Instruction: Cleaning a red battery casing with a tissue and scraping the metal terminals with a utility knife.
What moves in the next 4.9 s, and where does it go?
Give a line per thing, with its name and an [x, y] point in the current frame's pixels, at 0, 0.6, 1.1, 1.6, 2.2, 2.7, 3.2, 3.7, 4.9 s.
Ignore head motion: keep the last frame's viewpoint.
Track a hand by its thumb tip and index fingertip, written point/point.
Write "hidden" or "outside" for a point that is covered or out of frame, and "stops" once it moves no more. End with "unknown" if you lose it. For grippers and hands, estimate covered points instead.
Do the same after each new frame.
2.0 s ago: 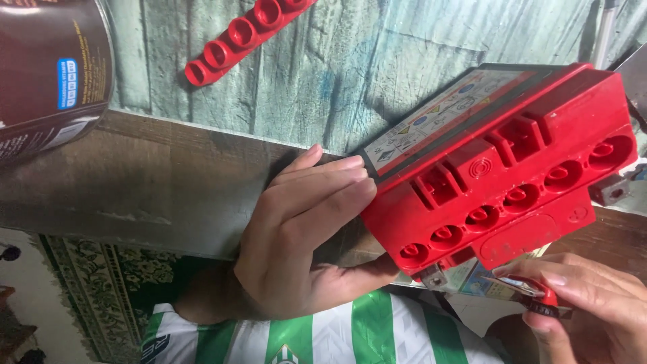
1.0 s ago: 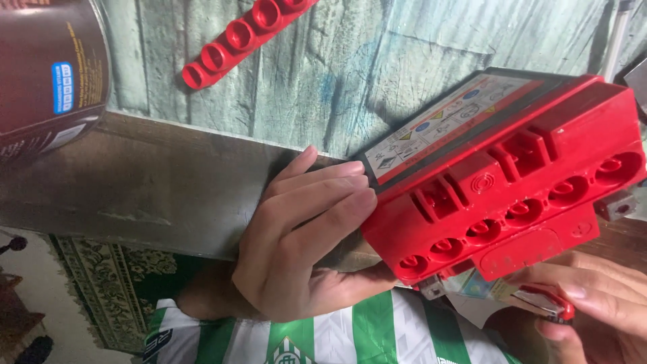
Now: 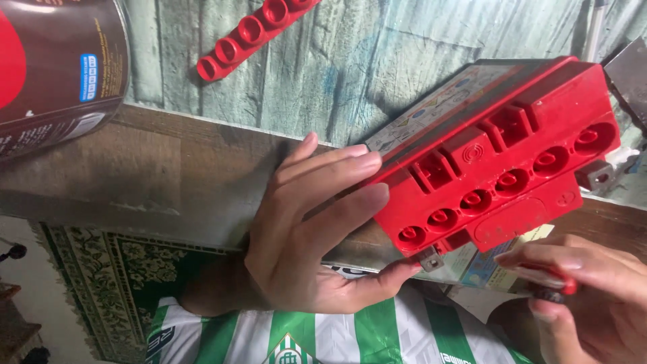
red and black battery: [492, 167] [491, 161] [493, 159] [493, 158] [489, 164] [493, 162] [491, 158] [490, 162] [481, 220]
red utility knife: [546, 278] [538, 257] [528, 253] [532, 254] [551, 259] [527, 254] [529, 254] [527, 305] [535, 336]
left hand: [419, 260]/[377, 189] [418, 249]/[376, 184] [419, 246]/[377, 164] [427, 245]/[375, 161] [421, 245]/[374, 161] [420, 255]/[375, 154] [427, 245]/[376, 152] [419, 248]/[369, 186] [427, 259]/[392, 249]
right hand: [538, 302]/[554, 258] [535, 282]/[568, 236] [527, 275]/[551, 226] [528, 276]/[554, 228] [551, 281]/[591, 248] [532, 282]/[558, 241] [535, 279]/[574, 241] [523, 322]/[546, 297] [523, 358]/[557, 345]

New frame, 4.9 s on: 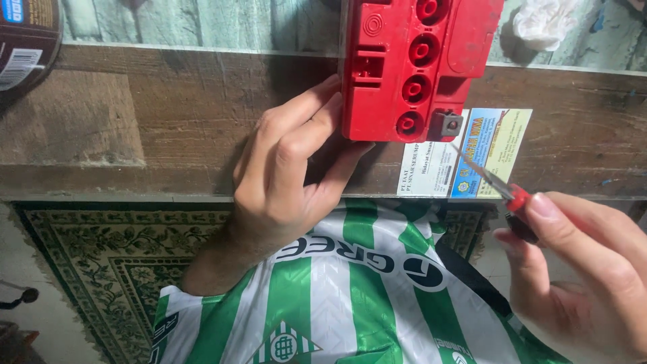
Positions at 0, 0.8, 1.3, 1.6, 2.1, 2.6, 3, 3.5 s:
red utility knife: [516, 200] [503, 196] [492, 202] [507, 197] [515, 199] [513, 200] [502, 204] [507, 211]
right hand: [510, 230]/[537, 196] [501, 216]/[525, 187] [497, 220]/[507, 193] [495, 218]/[504, 193] [493, 212]/[499, 193] [492, 211]/[492, 191] [490, 199]/[483, 198] [486, 210]/[494, 205]

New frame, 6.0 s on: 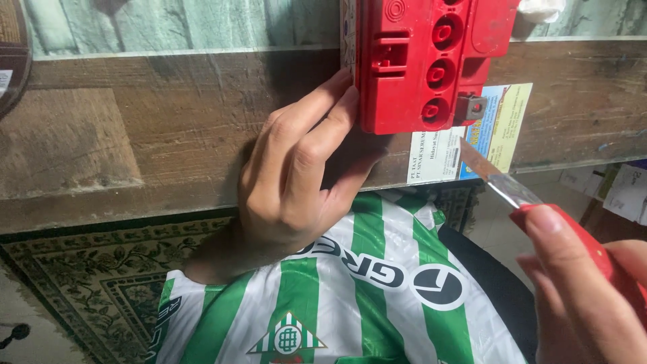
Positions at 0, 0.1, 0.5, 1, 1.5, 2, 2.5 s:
red and black battery: [437, 51] [435, 51] [423, 47] [428, 43] [435, 37] [429, 31] [427, 29]
red utility knife: [546, 220] [534, 214] [537, 214] [519, 224] [552, 193] [552, 173] [561, 187]
left hand: [390, 125]/[354, 97] [389, 126]/[351, 98] [389, 180]/[296, 17] unknown
right hand: [538, 250]/[544, 208] [540, 257]/[549, 207] [531, 251]/[543, 191] [514, 252]/[531, 210] [539, 222]/[567, 174] [543, 196]/[561, 156] [559, 224]/[569, 169]

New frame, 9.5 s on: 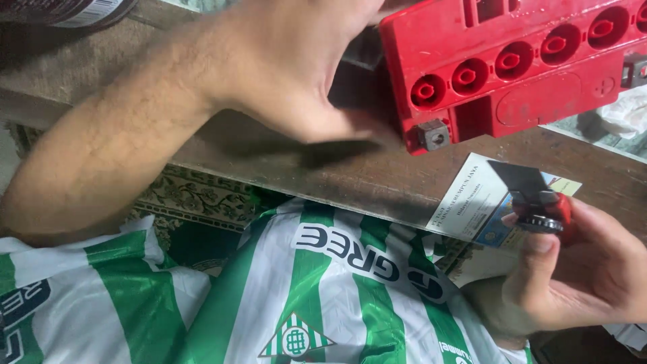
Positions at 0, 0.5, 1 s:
red utility knife: [540, 202] [548, 201] [567, 202]
right hand: [543, 226]/[574, 205] [550, 224]/[582, 200] [572, 217]/[607, 205]

